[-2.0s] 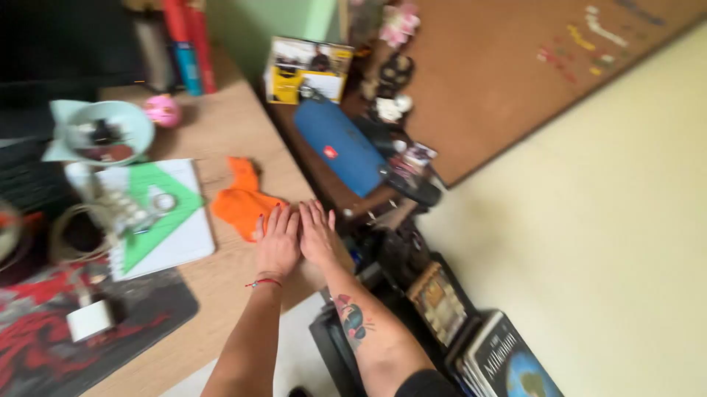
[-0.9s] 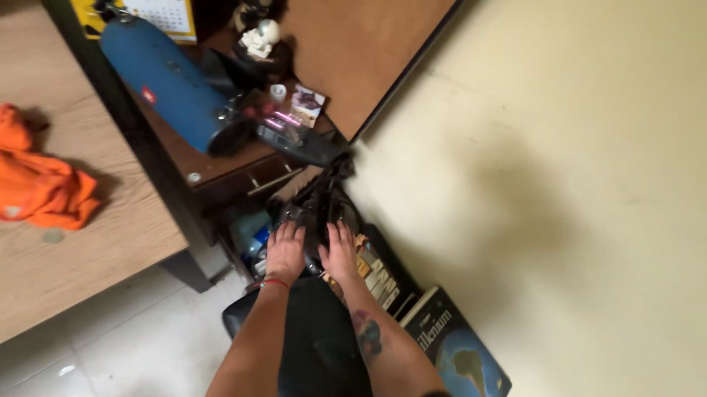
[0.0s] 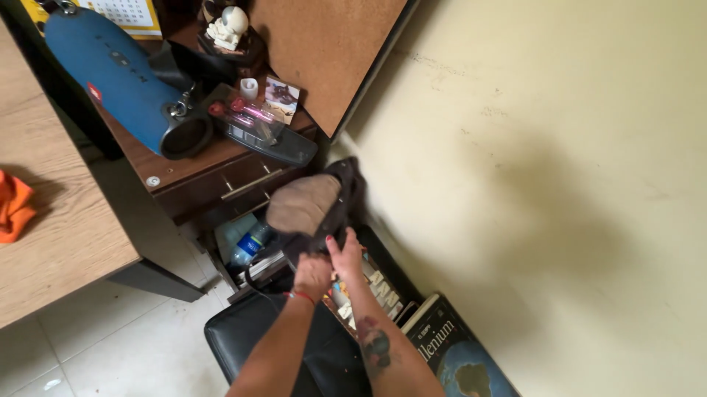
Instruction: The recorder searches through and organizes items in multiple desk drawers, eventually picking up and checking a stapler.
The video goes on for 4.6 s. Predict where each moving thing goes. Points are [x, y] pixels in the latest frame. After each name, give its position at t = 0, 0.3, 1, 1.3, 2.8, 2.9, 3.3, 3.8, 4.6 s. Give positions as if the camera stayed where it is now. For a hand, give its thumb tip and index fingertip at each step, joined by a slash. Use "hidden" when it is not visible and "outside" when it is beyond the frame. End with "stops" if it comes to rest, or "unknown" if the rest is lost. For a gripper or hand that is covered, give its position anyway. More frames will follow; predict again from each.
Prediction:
dark leather bag: [317, 210] [324, 213] [350, 221] [352, 260] [473, 330] [469, 333] [473, 293] stops
left hand: [329, 275]/[326, 266] [332, 286]/[333, 283] [356, 236]/[355, 225] [392, 261]/[391, 245] [500, 352]/[506, 313] [494, 354]/[498, 314] [386, 345]/[387, 306] [197, 365]/[179, 329] [145, 268]/[139, 243]
right hand: [328, 237]/[347, 225] [325, 250]/[347, 228] [372, 196]/[375, 188] [402, 203]/[402, 200] [513, 362]/[524, 341] [506, 356]/[516, 336] [414, 323]/[421, 300] [219, 340]/[220, 305] [143, 257]/[122, 228]

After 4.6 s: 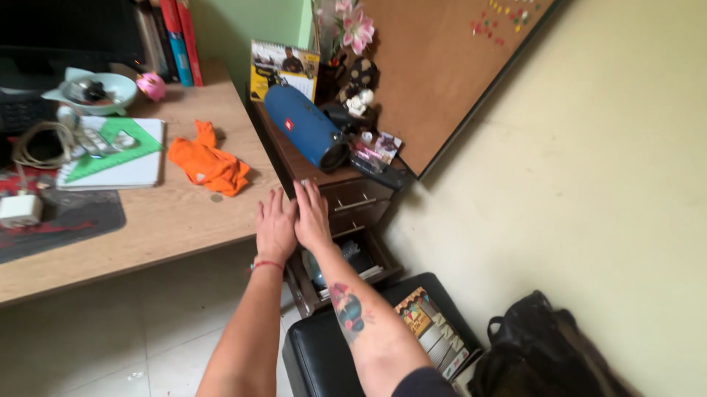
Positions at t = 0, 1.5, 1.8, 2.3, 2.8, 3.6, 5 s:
brown wooden drawer with lock: [351, 200] [345, 196] [349, 202] [360, 212] [367, 235] [366, 245] [366, 245]
white Daniel Kahneman book: hidden hidden hidden [413, 236] [413, 236] [390, 233] [393, 233]
left hand: [294, 216]/[295, 199] [325, 209]/[328, 181] [328, 213]/[331, 185] [344, 211]/[338, 216] [350, 235]/[338, 231] [350, 250]/[336, 225] [346, 228]/[347, 224]
right hand: [296, 207]/[297, 180] [344, 227]/[345, 201] [353, 229]/[349, 209] [381, 206]/[384, 198] [389, 221]/[394, 226] [375, 230]/[384, 222] [402, 196]/[393, 204]

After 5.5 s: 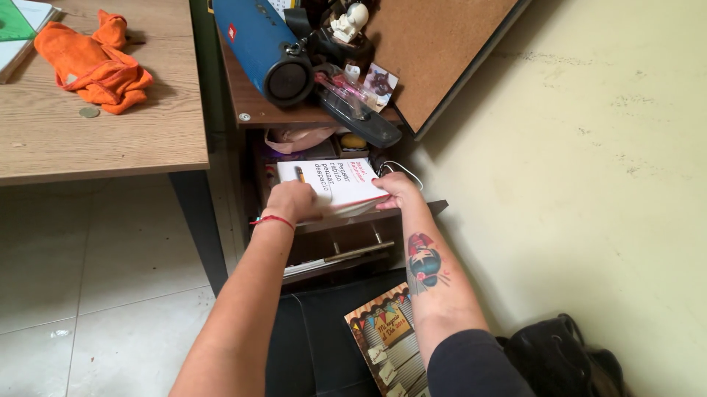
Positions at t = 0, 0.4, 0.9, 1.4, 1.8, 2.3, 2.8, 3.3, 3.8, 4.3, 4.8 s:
white Daniel Kahneman book: [331, 185] [330, 186] [329, 188] [327, 188] [326, 186] [333, 184] [346, 198] [339, 198] [309, 138] [173, 97] [116, 91]
left hand: [318, 214]/[308, 204] [302, 209]/[301, 204] [307, 207]/[296, 189] [307, 207]/[295, 177] [313, 200]/[292, 162] [334, 204]/[302, 143] [343, 196]/[333, 145] [333, 191]/[311, 157] [289, 107]/[266, 94] [145, 102]/[143, 88] [110, 113]/[99, 100]
right hand: [371, 180]/[373, 183] [367, 190]/[370, 188] [367, 196]/[369, 186] [370, 203]/[362, 183] [369, 198]/[359, 168] [377, 202]/[366, 166] [383, 212]/[372, 181] [378, 190]/[397, 156] [353, 149]/[358, 126] [242, 82]/[252, 77] [195, 90]/[195, 88]

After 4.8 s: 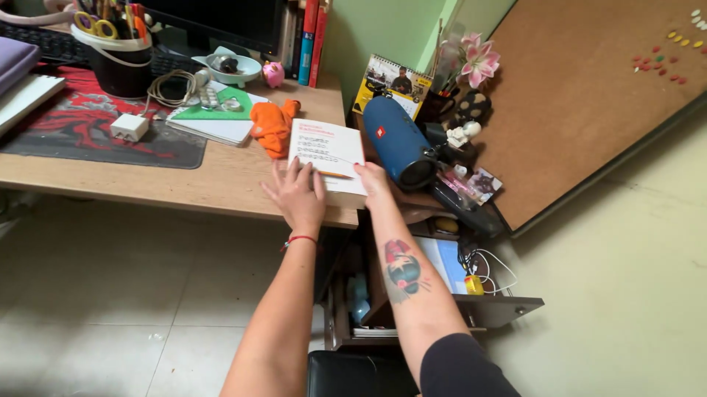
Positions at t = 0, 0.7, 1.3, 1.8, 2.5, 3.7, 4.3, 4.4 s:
small yellow bottle with red cap: [473, 286] hidden hidden hidden hidden [463, 292] [457, 318] [457, 317]
white cable: [493, 271] [493, 271] [493, 271] [493, 271] [493, 271] [488, 263] [460, 283] [460, 283]
left hand: [317, 174]/[312, 164] [388, 200]/[386, 200] [409, 306]/[409, 283] [389, 310]/[402, 271] [408, 291]/[405, 291] [413, 294]/[407, 292] [399, 276]/[400, 249] [398, 281]/[390, 268]
right hand: [355, 164]/[352, 162] [397, 203]/[394, 189] [458, 277]/[454, 269] [446, 312]/[440, 292] [444, 316]/[434, 268] [462, 267]/[464, 266] [461, 326]/[452, 305] [462, 324]/[455, 312]

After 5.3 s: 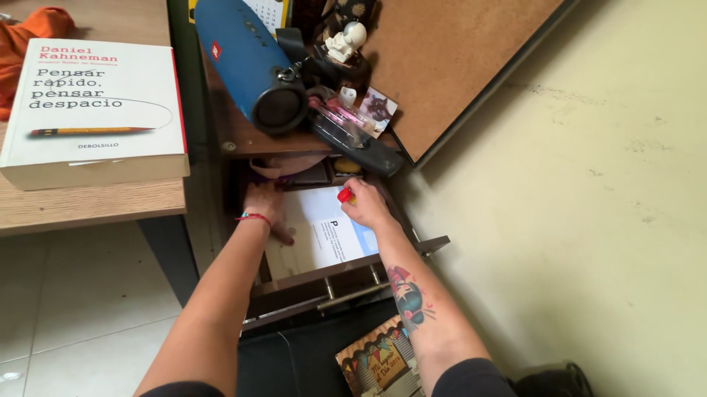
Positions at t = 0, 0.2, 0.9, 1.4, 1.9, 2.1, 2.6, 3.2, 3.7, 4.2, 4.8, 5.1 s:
small yellow bottle with red cap: [347, 195] [345, 197] [329, 185] [340, 161] [320, 170] [319, 163] [321, 171] stops
small red rainbow trinket: hidden hidden hidden hidden hidden hidden [279, 200] [311, 203] stops
left hand: [288, 248]/[276, 194] [282, 249]/[275, 196] [286, 238]/[283, 192] [283, 239]/[281, 190] [280, 227]/[274, 198] [272, 217]/[276, 213] [288, 215]/[276, 173] [285, 217]/[284, 186] [296, 230]/[292, 216] [337, 244]/[327, 240] [343, 266]/[321, 250] [336, 257]/[316, 242]
right hand: [343, 205]/[346, 189] [343, 206]/[342, 187] [337, 190]/[345, 177] [325, 178]/[323, 179] [338, 177]/[330, 172] [333, 181]/[328, 182] [298, 205]/[296, 203] [333, 221]/[328, 205] [351, 218]/[340, 216] [345, 227]/[350, 232] [346, 230]/[349, 237] [342, 234]/[344, 234]

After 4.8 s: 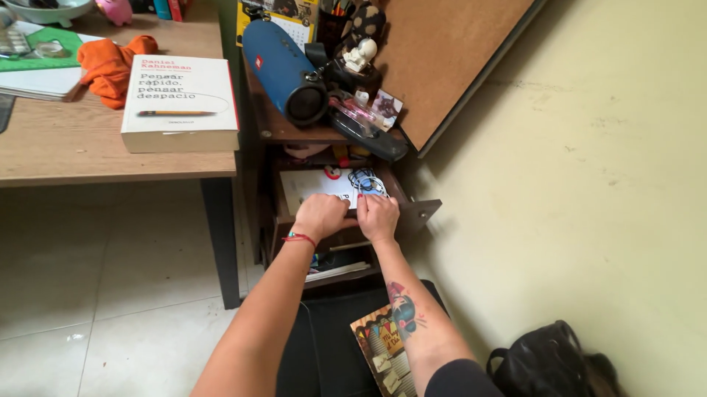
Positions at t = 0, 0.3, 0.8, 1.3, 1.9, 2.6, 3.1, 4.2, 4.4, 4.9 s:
brown wooden drawer with lock: [342, 215] [341, 210] [340, 203] [334, 195] [332, 170] [324, 151] stops
brown wooden drawer: hidden hidden hidden hidden hidden [320, 196] [330, 200] [326, 215] [326, 213] [331, 225]
left hand: [357, 224]/[339, 213] [351, 219]/[335, 207] [340, 223]/[331, 202] [337, 208]/[330, 183] [301, 166]/[299, 128] [287, 142]/[289, 139] [283, 137]/[283, 133] [305, 241]/[299, 221] [298, 240]/[301, 217] [290, 243]/[296, 236]
right hand: [360, 194]/[362, 203] [356, 197]/[358, 199] [348, 201]/[356, 193] [344, 200]/[365, 178] [330, 185]/[352, 156] [336, 183]/[339, 155] [313, 223]/[319, 209] [328, 225]/[339, 214] [331, 226]/[343, 220] [336, 234]/[347, 227]

